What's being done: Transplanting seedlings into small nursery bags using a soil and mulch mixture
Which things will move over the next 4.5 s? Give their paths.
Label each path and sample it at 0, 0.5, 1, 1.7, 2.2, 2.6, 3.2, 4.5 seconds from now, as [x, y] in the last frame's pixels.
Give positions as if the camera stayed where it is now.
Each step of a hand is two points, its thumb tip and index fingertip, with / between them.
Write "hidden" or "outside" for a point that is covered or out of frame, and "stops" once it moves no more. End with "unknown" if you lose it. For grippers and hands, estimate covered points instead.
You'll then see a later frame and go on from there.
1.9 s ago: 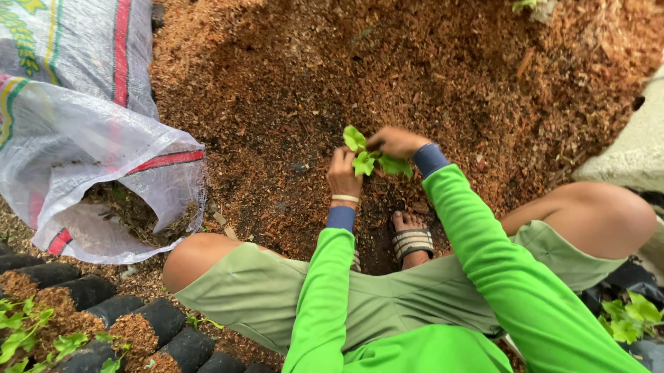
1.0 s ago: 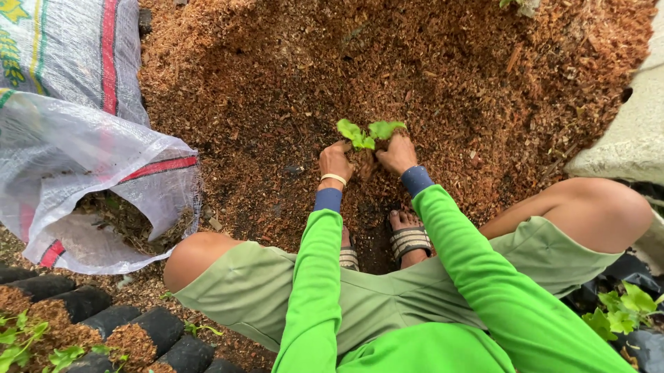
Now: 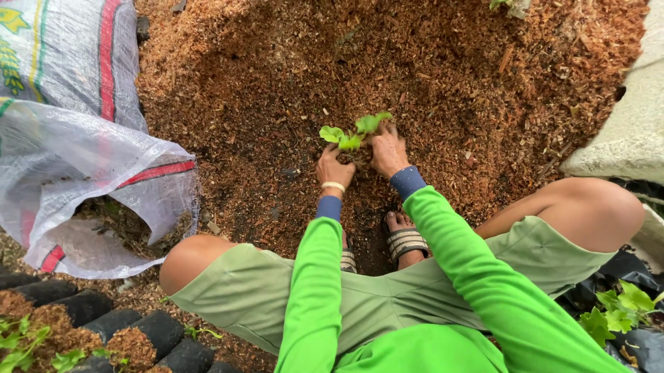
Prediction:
leafy seedling in black nursery bag: [356, 149] [349, 163] [343, 162] [338, 169] [340, 168] [342, 162] [339, 165] [356, 170]
left hand: [347, 167]/[339, 150] [355, 177]/[347, 181] [346, 178]/[329, 181] [344, 180]/[332, 183] [340, 181]/[336, 184] [331, 177]/[325, 179] [332, 164]/[326, 163] [356, 163]/[349, 159]
right hand: [373, 161]/[372, 142] [365, 156]/[358, 128] [368, 165]/[362, 146] [365, 181]/[364, 180] [364, 178]/[361, 179] [365, 172]/[361, 170] [360, 162]/[358, 157] [399, 158]/[400, 140]

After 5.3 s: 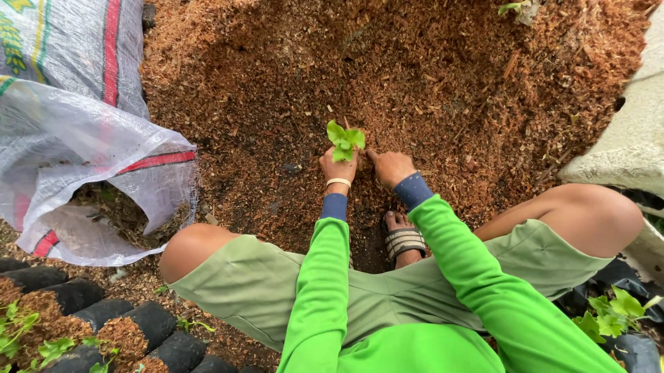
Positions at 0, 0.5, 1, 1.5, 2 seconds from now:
leafy seedling in black nursery bag: [347, 148] [372, 155] [359, 156] [354, 154] [361, 152]
left hand: [351, 152]/[346, 150] [362, 157]/[359, 151] [367, 159]/[369, 161] [337, 159]/[324, 148] [343, 141]/[332, 134]
right hand: [382, 165]/[369, 155] [390, 152]/[382, 139] [347, 152]/[335, 151] [369, 125]/[357, 123] [390, 159]/[371, 154]

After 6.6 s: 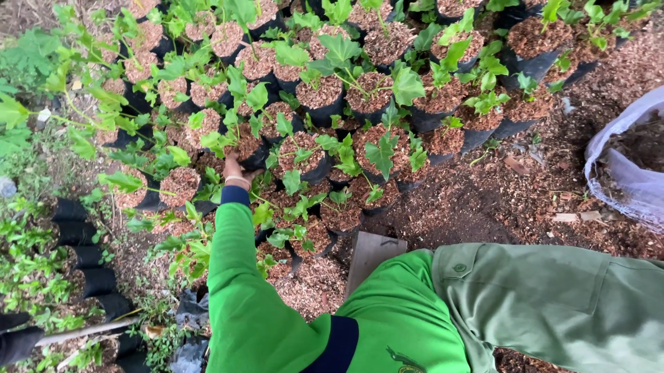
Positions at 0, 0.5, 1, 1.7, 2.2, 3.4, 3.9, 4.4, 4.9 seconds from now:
leafy seedling in black nursery bag: [245, 147] [298, 116] hidden hidden hidden hidden hidden hidden hidden
left hand: [237, 150]/[238, 157] [314, 120]/[284, 112] outside outside outside outside outside outside outside

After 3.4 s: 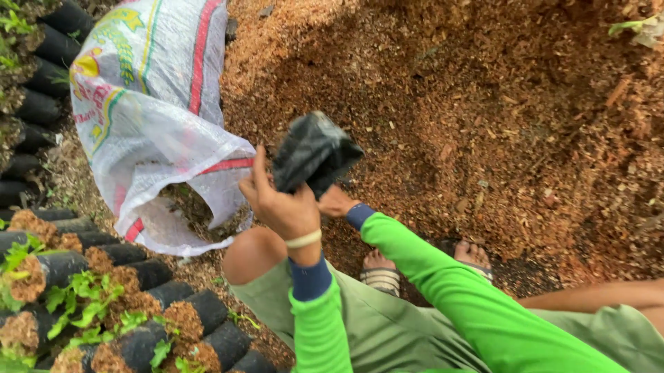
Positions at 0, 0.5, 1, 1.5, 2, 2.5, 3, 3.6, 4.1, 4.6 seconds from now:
black plastic nursery bag: [314, 155] [337, 147] [377, 146] [399, 190] [417, 186] [424, 165] [432, 183] [423, 188] [426, 184] [432, 174]
left hand: [294, 171]/[262, 145] [324, 156]/[292, 137] [365, 145]/[346, 140] [393, 190]/[380, 196] [407, 174]/[401, 169] [408, 169]/[409, 162] [401, 182]/[402, 173] [413, 173]/[412, 169] [411, 184]/[401, 179] [420, 176]/[411, 165]
right hand: [317, 176]/[319, 145] [419, 152]/[419, 151] [453, 128]/[465, 121] [512, 137]/[517, 130] [506, 159]/[518, 137] [419, 168]/[421, 165] [473, 172]/[472, 160] [444, 184]/[424, 181] [446, 170]/[452, 156] [484, 160]/[481, 157]

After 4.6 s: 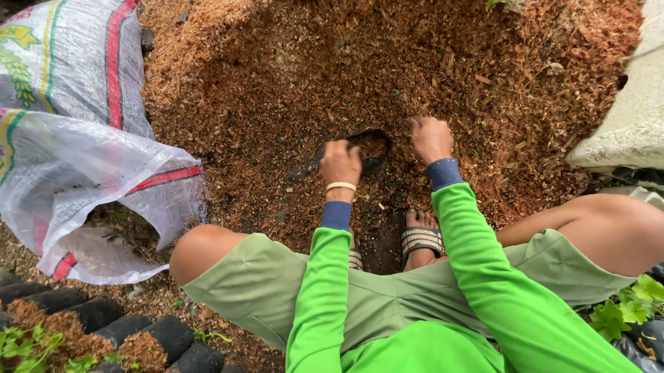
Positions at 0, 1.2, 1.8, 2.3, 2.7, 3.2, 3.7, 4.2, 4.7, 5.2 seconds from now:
black plastic nursery bag: [367, 150] [381, 160] [377, 153] [365, 161] [363, 155] [370, 145] [372, 146] [371, 143] [377, 146] [384, 146]
left hand: [357, 153]/[348, 145] [357, 160]/[360, 155] [366, 151]/[360, 141] [360, 168]/[344, 157] [375, 177]/[373, 177] [404, 194]/[384, 155] [367, 166]/[368, 169] [363, 166]/[364, 168] [367, 171]/[371, 166] [383, 150]/[384, 146]
right hand: [413, 131]/[411, 129] [396, 170]/[384, 168] [384, 174]/[379, 170] [367, 161]/[369, 158] [374, 158]/[366, 154] [390, 141]/[389, 131] [362, 152]/[360, 152] [360, 151]/[362, 154] [392, 126]/[383, 124] [490, 100]/[492, 88]

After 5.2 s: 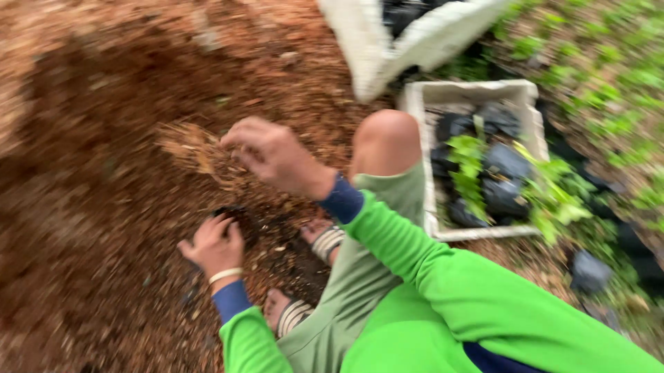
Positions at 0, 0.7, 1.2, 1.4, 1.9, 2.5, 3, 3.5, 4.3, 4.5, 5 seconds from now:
thin-stemmed seedling with root ball: [534, 181] [561, 166] [215, 108] [130, 213] [112, 276] [139, 254] [139, 263] [136, 283] [175, 233] [179, 230] [164, 249]
small crumpled black seedling bag: [506, 164] [505, 145] [246, 136] [174, 218] [166, 242] [170, 238] [187, 238] [182, 246] outside [392, 1] hidden
withered yellow leaf: hidden hidden hidden hidden [118, 225] [159, 187] [191, 158] hidden hidden hidden hidden
left hand: [234, 223]/[232, 221] [258, 191]/[252, 185] unknown
right hand: [240, 153]/[230, 146] [518, 132]/[520, 126] [276, 114]/[237, 124] [202, 186]/[176, 190] [191, 249]/[160, 216] [177, 237]/[171, 227] [211, 151]/[207, 136] [202, 245]/[169, 235] outside [405, 21]/[404, 7] [337, 26]/[340, 12]

